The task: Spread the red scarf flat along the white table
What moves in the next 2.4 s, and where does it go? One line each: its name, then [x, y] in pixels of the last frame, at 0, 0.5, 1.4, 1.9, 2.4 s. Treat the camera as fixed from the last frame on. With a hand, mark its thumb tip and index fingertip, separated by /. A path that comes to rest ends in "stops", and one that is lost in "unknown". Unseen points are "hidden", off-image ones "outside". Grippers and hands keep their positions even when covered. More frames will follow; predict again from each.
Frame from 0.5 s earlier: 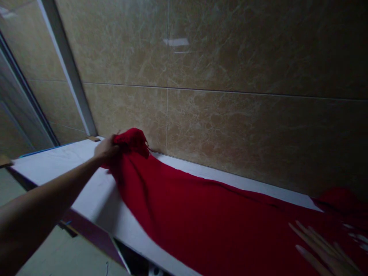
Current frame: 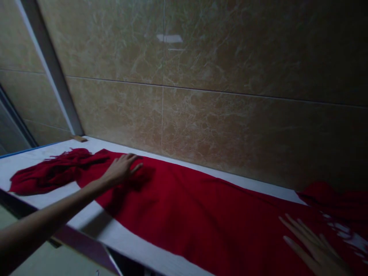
red fringed scarf: [170, 205] [160, 207] [164, 207] [170, 201] [173, 208]
left hand: [138, 164]/[139, 157] [142, 168]/[144, 164] [188, 178]/[185, 167] [184, 175]/[179, 165] [206, 185]/[200, 174]
right hand: [286, 242]/[277, 228] [270, 217]/[264, 212] [268, 200]/[271, 193] [261, 198]/[262, 190] [263, 198]/[264, 191]

